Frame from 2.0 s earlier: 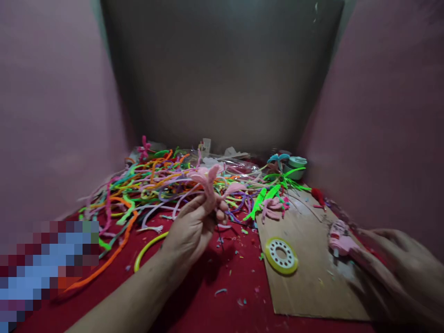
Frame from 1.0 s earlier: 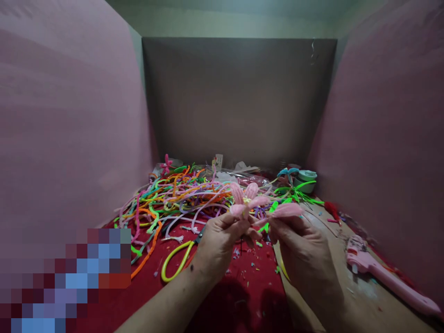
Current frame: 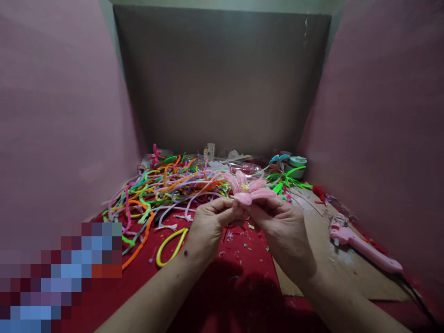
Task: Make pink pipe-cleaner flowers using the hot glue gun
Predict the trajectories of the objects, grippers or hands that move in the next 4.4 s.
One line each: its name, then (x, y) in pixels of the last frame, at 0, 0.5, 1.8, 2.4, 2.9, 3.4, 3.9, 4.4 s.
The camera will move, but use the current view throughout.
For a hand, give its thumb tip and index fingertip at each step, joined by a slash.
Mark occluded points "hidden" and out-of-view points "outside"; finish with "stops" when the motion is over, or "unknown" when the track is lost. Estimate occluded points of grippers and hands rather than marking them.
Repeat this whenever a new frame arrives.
pink pipe-cleaner flower: (246, 190) (252, 192) (249, 194) (250, 203) (250, 211) (246, 214) (245, 212) (247, 206)
single pink pipe-cleaner petal: (263, 194) (264, 194) (262, 200) (265, 211) (265, 223) (253, 233) (251, 231) (258, 216)
left hand: (246, 208)/(246, 206) (249, 212)/(249, 213) (245, 209)/(239, 206) (242, 211)/(242, 220) (244, 221)/(238, 215) (246, 219)/(246, 212) (243, 217)/(240, 214) (244, 215)/(239, 212)
right hand: (244, 204)/(243, 206) (248, 201)/(246, 206) (246, 206)/(241, 202) (250, 213)/(249, 228) (252, 224)/(244, 233) (253, 218)/(247, 230) (252, 216)/(246, 228) (244, 219)/(244, 229)

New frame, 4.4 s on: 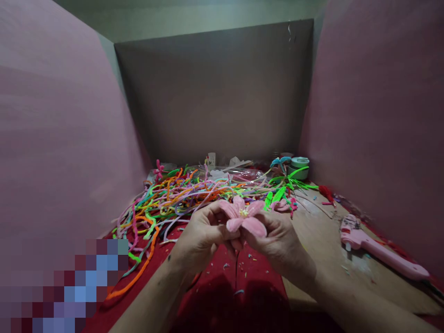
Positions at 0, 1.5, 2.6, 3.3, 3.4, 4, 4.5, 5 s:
pink pipe-cleaner flower: (243, 216) (247, 215) (230, 201) (222, 197) (223, 197) (231, 204) (238, 206) (241, 207)
single pink pipe-cleaner petal: (255, 227) (263, 218) hidden hidden hidden hidden hidden hidden
yellow and white thread spool: hidden hidden (278, 232) (242, 216) (244, 219) hidden hidden hidden
left hand: (240, 227)/(236, 223) (250, 228)/(248, 243) (234, 211)/(237, 216) (229, 208)/(232, 207) (230, 209)/(233, 209) (235, 212)/(239, 216) (240, 216)/(241, 225) (241, 219)/(237, 228)
right hand: (240, 231)/(241, 241) (250, 228)/(258, 238) (279, 242)/(269, 205) (243, 222)/(233, 210) (245, 221)/(236, 223) (247, 215)/(245, 227) (239, 214)/(241, 229) (240, 216)/(242, 219)

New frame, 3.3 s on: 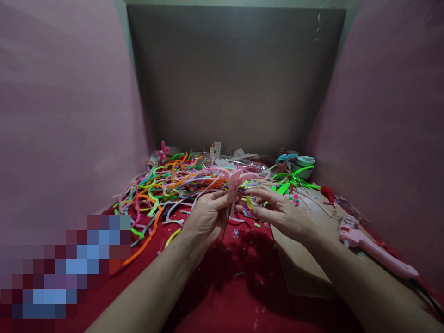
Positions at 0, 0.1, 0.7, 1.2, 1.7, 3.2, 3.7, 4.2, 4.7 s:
pink pipe-cleaner flower: (234, 181) (236, 182) (241, 189) (249, 192) (252, 194) (260, 192) (257, 192) (264, 195) (258, 193)
yellow and white thread spool: (250, 203) (252, 206) hidden hidden hidden (262, 220) stops
left hand: (241, 193)/(243, 192) (242, 193)/(244, 194) (246, 198)/(248, 202) (250, 202)/(249, 211) (252, 204)/(246, 213) unknown
right hand: (252, 209)/(242, 196) (253, 208)/(244, 209) (259, 201)/(255, 212) (251, 200)/(251, 214) (251, 202)/(251, 205) (257, 199)/(259, 199) (254, 202)/(250, 201) unknown

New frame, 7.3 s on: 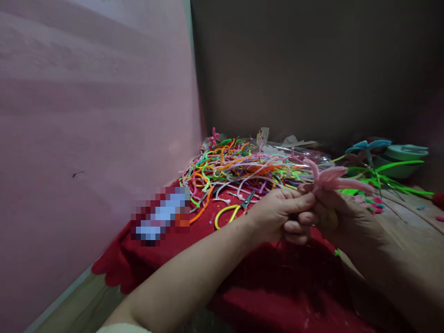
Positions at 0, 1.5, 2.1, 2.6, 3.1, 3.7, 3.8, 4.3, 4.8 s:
pink pipe-cleaner flower: (326, 180) (315, 182) (319, 179) (318, 180) (321, 179) (320, 180) (322, 176) (315, 177) (321, 178)
yellow and white thread spool: (328, 217) (321, 212) (319, 212) (319, 214) (320, 211) (319, 211) (324, 207) (325, 216) (330, 212)
left hand: (318, 198)/(320, 215) (301, 196)/(304, 204) (310, 196)/(312, 202) (303, 191)/(295, 206) (308, 194)/(310, 205) (308, 193)/(297, 208) (312, 193)/(305, 206) (308, 194)/(299, 208) (309, 193)/(311, 207)
right hand: (316, 192)/(314, 193) (309, 193)/(310, 193) (317, 190)/(311, 198) (309, 194)/(305, 192) (317, 190)/(311, 193) (313, 189)/(305, 192) (319, 189)/(305, 191) (308, 194)/(300, 190) (317, 191)/(309, 197)

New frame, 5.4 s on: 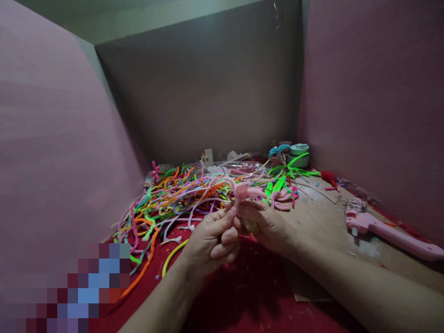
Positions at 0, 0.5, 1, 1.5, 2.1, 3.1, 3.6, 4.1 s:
right hand: (236, 210)/(237, 219) (233, 215)/(235, 214) (237, 209)/(232, 210) (233, 212)/(231, 217) (237, 209)/(233, 212) (240, 206)/(234, 209) (237, 209)/(239, 208) (236, 209)/(239, 203)

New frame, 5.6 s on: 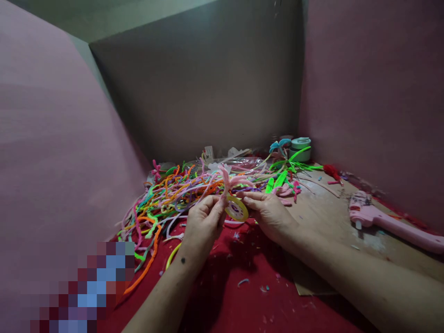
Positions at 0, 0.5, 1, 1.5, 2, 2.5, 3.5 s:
right hand: (241, 200)/(237, 196) (240, 200)/(236, 203) (241, 199)/(248, 207) (247, 190)/(254, 207) (244, 198)/(242, 205) (239, 203)/(240, 204) (246, 205)/(249, 211)

